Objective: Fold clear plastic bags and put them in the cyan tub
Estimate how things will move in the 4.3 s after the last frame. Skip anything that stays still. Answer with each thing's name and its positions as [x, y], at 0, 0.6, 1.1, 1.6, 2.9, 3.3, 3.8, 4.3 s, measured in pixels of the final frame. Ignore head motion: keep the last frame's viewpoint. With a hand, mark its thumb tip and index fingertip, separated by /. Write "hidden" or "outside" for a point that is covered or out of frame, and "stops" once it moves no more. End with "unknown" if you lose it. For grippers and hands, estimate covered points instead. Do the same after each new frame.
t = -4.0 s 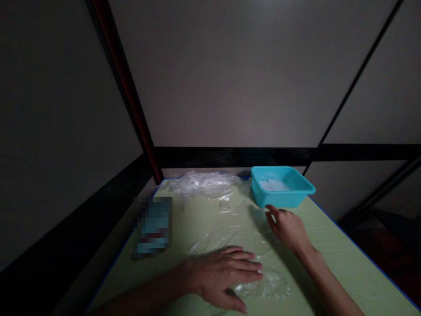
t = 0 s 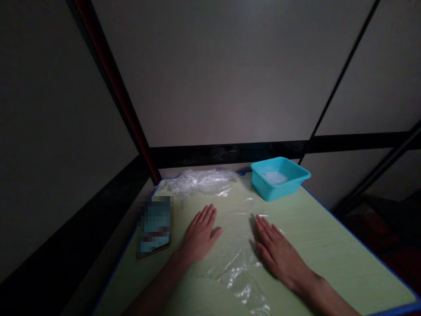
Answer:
clear plastic bag: [234, 243] [232, 240] [237, 241] [236, 239] [235, 241] [236, 235] [232, 242] [225, 241]
right hand: [259, 244]/[255, 220] [263, 246]/[261, 222] [263, 244]/[261, 222] [264, 244]/[261, 222] [246, 278]/[250, 241] [246, 276]/[249, 241] [253, 279]/[253, 241] [260, 296]/[239, 283]

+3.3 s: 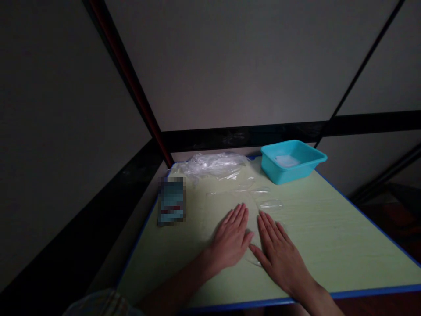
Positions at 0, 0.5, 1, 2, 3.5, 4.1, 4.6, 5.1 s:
clear plastic bag: [243, 211] [239, 216] [233, 214] [233, 214] [233, 214] [242, 217] stops
left hand: [253, 234]/[251, 212] [208, 237]/[210, 215] [204, 245]/[210, 231] [228, 260]/[231, 230] [216, 251]/[222, 224] [233, 216]/[241, 215] [229, 213]/[235, 193] [229, 214]/[234, 192]
right hand: [253, 247]/[256, 219] [258, 250]/[260, 218] [264, 262]/[246, 250] [241, 254]/[233, 227] [260, 212]/[253, 202] [254, 183]/[255, 186] [260, 205]/[260, 204] [248, 189]/[242, 186]

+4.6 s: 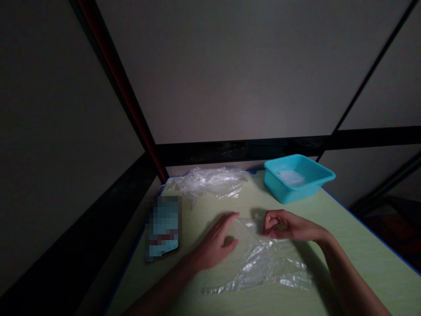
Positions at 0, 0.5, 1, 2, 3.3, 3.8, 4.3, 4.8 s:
clear plastic bag: [251, 255] [252, 253] [250, 253] [257, 253] [260, 243] [261, 245] [260, 247] [256, 253]
left hand: [233, 241]/[239, 216] [233, 241]/[238, 215] [233, 240]/[238, 213] [231, 234]/[240, 219] [243, 263]/[251, 262] [250, 277]/[256, 280] [234, 247]/[241, 239] [223, 222]/[228, 211]
right hand: [271, 235]/[270, 231] [254, 212]/[247, 207] [253, 214]/[247, 212] [268, 225]/[273, 232] [259, 215]/[253, 216] [252, 223]/[240, 213] [257, 217]/[246, 213] [265, 202]/[260, 199]

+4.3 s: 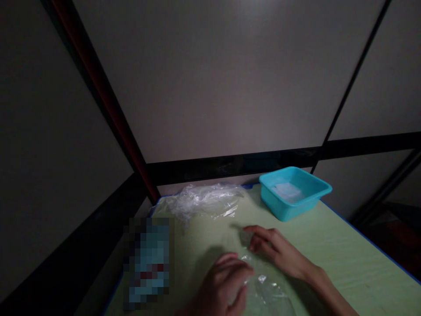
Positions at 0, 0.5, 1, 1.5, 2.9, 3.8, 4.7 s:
clear plastic bag: [261, 283] [256, 290] outside outside outside outside [253, 263]
left hand: [232, 279]/[241, 268] [219, 248]/[224, 234] [230, 248]/[249, 255] [233, 254]/[250, 256] [223, 237]/[246, 254] [231, 246]/[250, 260] [221, 235]/[249, 257]
right hand: [256, 242]/[243, 236] [263, 222]/[258, 219] [264, 243]/[270, 273] [267, 251]/[274, 282] [303, 314]/outside outside [278, 236]/[279, 242]

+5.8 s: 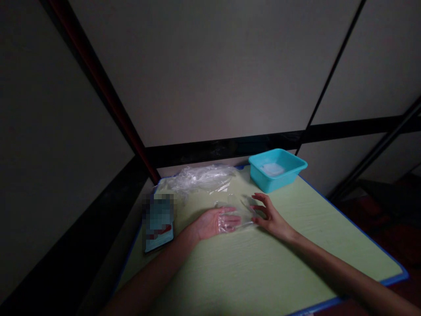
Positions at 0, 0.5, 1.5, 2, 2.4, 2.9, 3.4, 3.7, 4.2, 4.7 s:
left hand: [227, 209]/[236, 210] [227, 208]/[237, 211] [220, 200]/[218, 192] [219, 201]/[214, 190] [217, 201]/[212, 188] [217, 198]/[210, 185] [216, 203]/[217, 190] [233, 242]/[235, 215] [225, 253]/[228, 226] [222, 257]/[228, 230]
right hand: [253, 218]/[255, 197] [251, 221]/[248, 199] [251, 200]/[252, 183] [249, 196]/[250, 180] [252, 196]/[251, 181] [251, 193]/[250, 181] [252, 199]/[243, 188] [255, 252]/[245, 221] [260, 266]/[250, 229] [263, 271]/[252, 233]

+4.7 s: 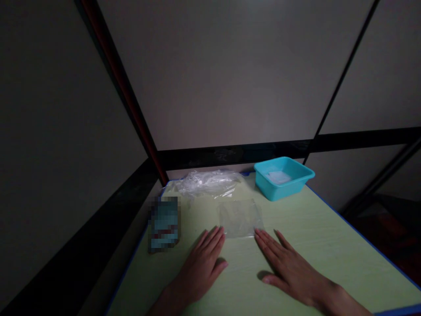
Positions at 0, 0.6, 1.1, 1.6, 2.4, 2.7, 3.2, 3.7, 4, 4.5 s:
clear plastic bag: [240, 219] [241, 219] [241, 219] [240, 220] [240, 219] [241, 216] [242, 230] [240, 242] [239, 237] [236, 241]
left hand: [224, 263]/[231, 235] [236, 251]/[237, 224] [240, 252]/[245, 227] [222, 255]/[225, 223] [224, 255]/[229, 227] [227, 239]/[231, 230] [221, 212]/[218, 219] [235, 211]/[235, 209] [234, 196]/[235, 191] [211, 231]/[218, 230]
right hand: [266, 281]/[256, 239] [255, 264]/[248, 227] [252, 260]/[248, 225] [268, 248]/[261, 232] [268, 237]/[264, 237] [268, 229]/[261, 225] [270, 215]/[270, 219] [262, 232]/[268, 238] [273, 231]/[275, 235] [238, 233]/[232, 211]

